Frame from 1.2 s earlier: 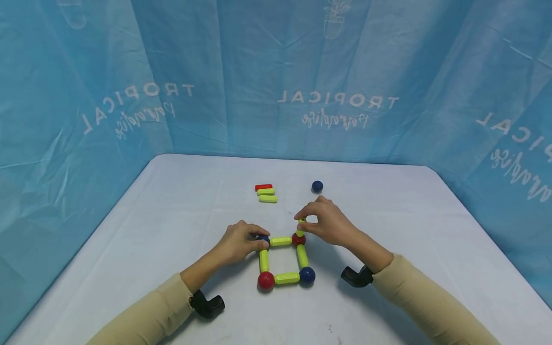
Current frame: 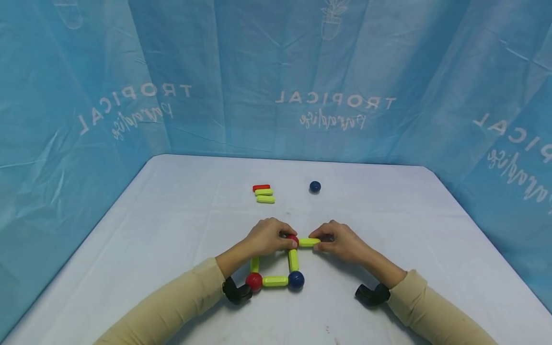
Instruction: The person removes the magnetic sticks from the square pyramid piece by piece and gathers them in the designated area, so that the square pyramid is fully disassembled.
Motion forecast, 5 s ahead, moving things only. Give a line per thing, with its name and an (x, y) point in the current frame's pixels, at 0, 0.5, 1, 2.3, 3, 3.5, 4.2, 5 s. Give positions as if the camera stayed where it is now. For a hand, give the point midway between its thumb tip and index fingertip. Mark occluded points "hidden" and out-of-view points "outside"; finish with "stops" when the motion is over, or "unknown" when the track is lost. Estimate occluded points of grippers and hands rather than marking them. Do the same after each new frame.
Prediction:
yellow-green magnetic stick: (310, 242) (305, 244) (304, 220) (266, 207) stops
yellow-green magnetic stick: (254, 265) (250, 268) (273, 250) stops
yellow-green magnetic stick: (293, 260) (289, 262) (287, 263) (287, 263) (287, 263) (287, 263) (287, 263) (314, 244)
yellow-green magnetic stick: (275, 281) (271, 284) (269, 285) (269, 285) (269, 285) (291, 267) (294, 268) (300, 271)
red magnetic ball: (254, 282) (249, 284) (248, 286) (248, 286) (248, 286) (273, 268) stops
red magnetic ball: (293, 241) (289, 242) (285, 245) (288, 243) (307, 233) (307, 233) (307, 233) (312, 235)
left hand: (291, 240) (288, 242) (284, 243) (285, 241) (298, 222) (267, 259) (273, 267) (270, 268)
right hand: (305, 243) (302, 244) (302, 220) (279, 196) (305, 236) (286, 261) (284, 267) (291, 271)

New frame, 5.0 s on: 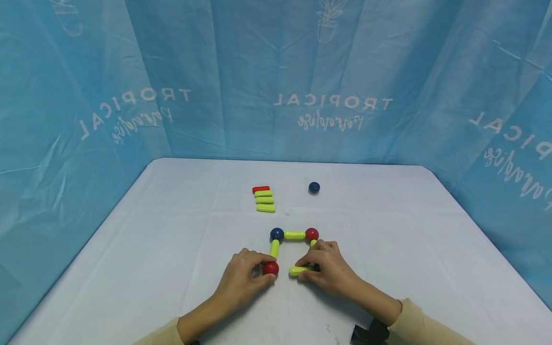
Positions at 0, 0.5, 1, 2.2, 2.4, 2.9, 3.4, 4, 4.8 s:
yellow-green magnetic stick: (274, 249) (270, 246) (267, 238) (285, 239) (285, 238) (286, 240) (293, 243) (292, 249) (293, 248)
yellow-green magnetic stick: (313, 244) (323, 248) (326, 252) (346, 242) (346, 242) (348, 244) (359, 248) stops
yellow-green magnetic stick: (300, 271) (313, 279) (322, 284) (344, 276) (344, 276) (346, 277) (355, 280) stops
red magnetic ball: (271, 269) (253, 255) (250, 238) (268, 241) (267, 240) (268, 242) (255, 239) (296, 191) (302, 188)
blue magnetic ball: (277, 235) (284, 236) (285, 237) (299, 235) (300, 234) (301, 236) (309, 238) (308, 243) (308, 244)
red magnetic ball: (311, 235) (319, 239) (321, 242) (337, 234) (338, 234) (338, 235) (347, 236) stops
blue magnetic ball: hidden (331, 275) (339, 280) hidden hidden hidden (377, 260) stops
left hand: (270, 269) (252, 256) (246, 238) (267, 241) (267, 240) (267, 242) (254, 238) (293, 189) (299, 184)
right hand: (290, 271) (304, 280) (311, 285) (281, 239) (281, 239) (282, 240) (290, 242) (289, 248) (289, 247)

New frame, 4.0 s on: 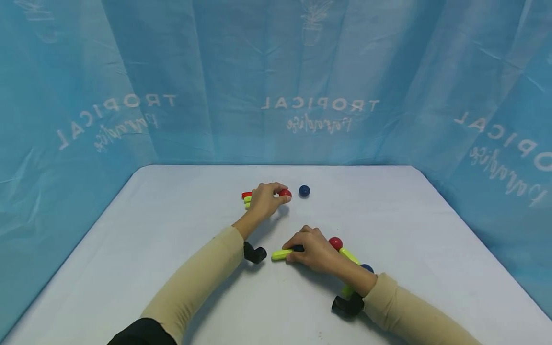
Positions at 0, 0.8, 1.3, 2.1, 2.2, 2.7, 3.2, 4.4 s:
yellow-green magnetic stick: (282, 255) (283, 254) (272, 253) (269, 252) (269, 252) (269, 251) (270, 252) (250, 219)
blue magnetic ball: (298, 248) (299, 248) (287, 248) stops
left hand: (283, 193) (289, 188) (276, 207) (263, 249) (264, 250) (267, 252) (266, 251) (247, 219)

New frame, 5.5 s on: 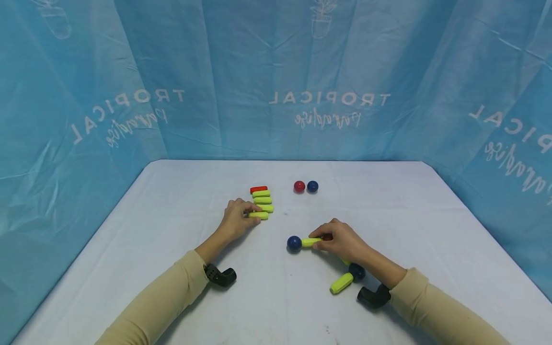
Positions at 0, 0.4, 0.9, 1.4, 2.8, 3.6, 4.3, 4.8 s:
yellow-green magnetic stick: (311, 242) (307, 242) (299, 248) (299, 249) (308, 252) (295, 250) stops
yellow-green magnetic stick: (347, 263) (343, 263) (335, 268) (335, 270) (344, 274) (331, 272) (322, 266) (322, 265)
yellow-green magnetic stick: (342, 283) (337, 284) (329, 290) (329, 291) (339, 296) (325, 293) (320, 293) (320, 293)
blue magnetic ball: (294, 243) (290, 244) (281, 249) (281, 251) (303, 194) stops
red magnetic ball: (327, 237) (323, 238) (315, 243) (314, 244) (324, 247) (312, 245) stops
blue magnetic ball: (357, 271) (352, 272) (345, 278) (345, 279) (355, 283) (342, 280) (335, 279) (336, 279)
left hand: (255, 215) (266, 225) (281, 248) (281, 250) (299, 194) (273, 206) (268, 236) (283, 249)
right hand: (305, 242) (301, 242) (294, 247) (293, 249) (301, 252) (290, 250) (296, 246) (299, 246)

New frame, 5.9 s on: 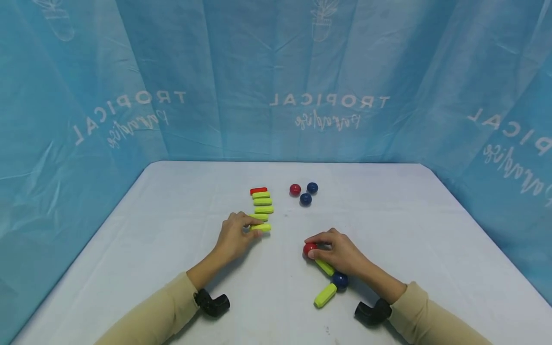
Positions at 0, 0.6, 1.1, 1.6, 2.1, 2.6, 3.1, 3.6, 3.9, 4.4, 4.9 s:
yellow-green magnetic stick: (325, 266) (324, 266) (313, 270) (311, 266) (310, 264) (302, 259) stops
yellow-green magnetic stick: (325, 295) (327, 295) (331, 291) (331, 293) (332, 289) (324, 281) (324, 282) (330, 282) stops
red magnetic ball: (310, 250) (309, 251) (290, 265) (291, 264) (290, 263) (283, 260) (283, 261) (271, 248) (284, 214) (290, 198) (291, 198)
blue magnetic ball: (340, 280) (340, 280) (331, 271) (330, 265) (329, 262) (321, 256) stops
left hand: (257, 229) (254, 223) (254, 222) (254, 222) (260, 228) (281, 259) (282, 261) (270, 247) (280, 214) (285, 198) (286, 198)
right hand: (300, 248) (298, 249) (281, 262) (303, 264) (304, 264) (297, 259) stops

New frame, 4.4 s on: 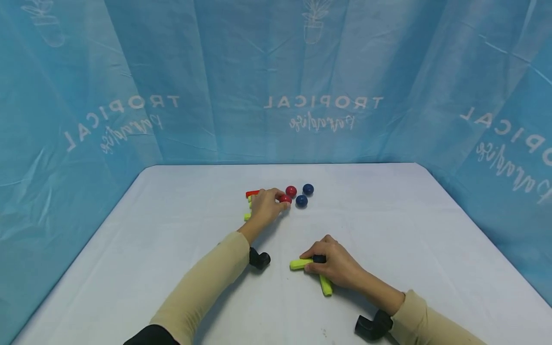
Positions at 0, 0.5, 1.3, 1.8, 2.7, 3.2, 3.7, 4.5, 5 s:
yellow-green magnetic stick: (301, 265) (302, 264) (301, 264) (301, 264) (294, 266) (292, 265) (241, 223) (232, 200) (232, 201)
yellow-green magnetic stick: (325, 285) (326, 283) (326, 283) (326, 283) (316, 286) (316, 287) (318, 287) (318, 287) (309, 285)
left hand: (281, 200) (282, 200) (281, 197) (279, 223) (290, 265) (288, 264) (238, 224) (227, 199) (222, 191)
right hand: (296, 262) (297, 260) (309, 257) (309, 257) (301, 260) stops

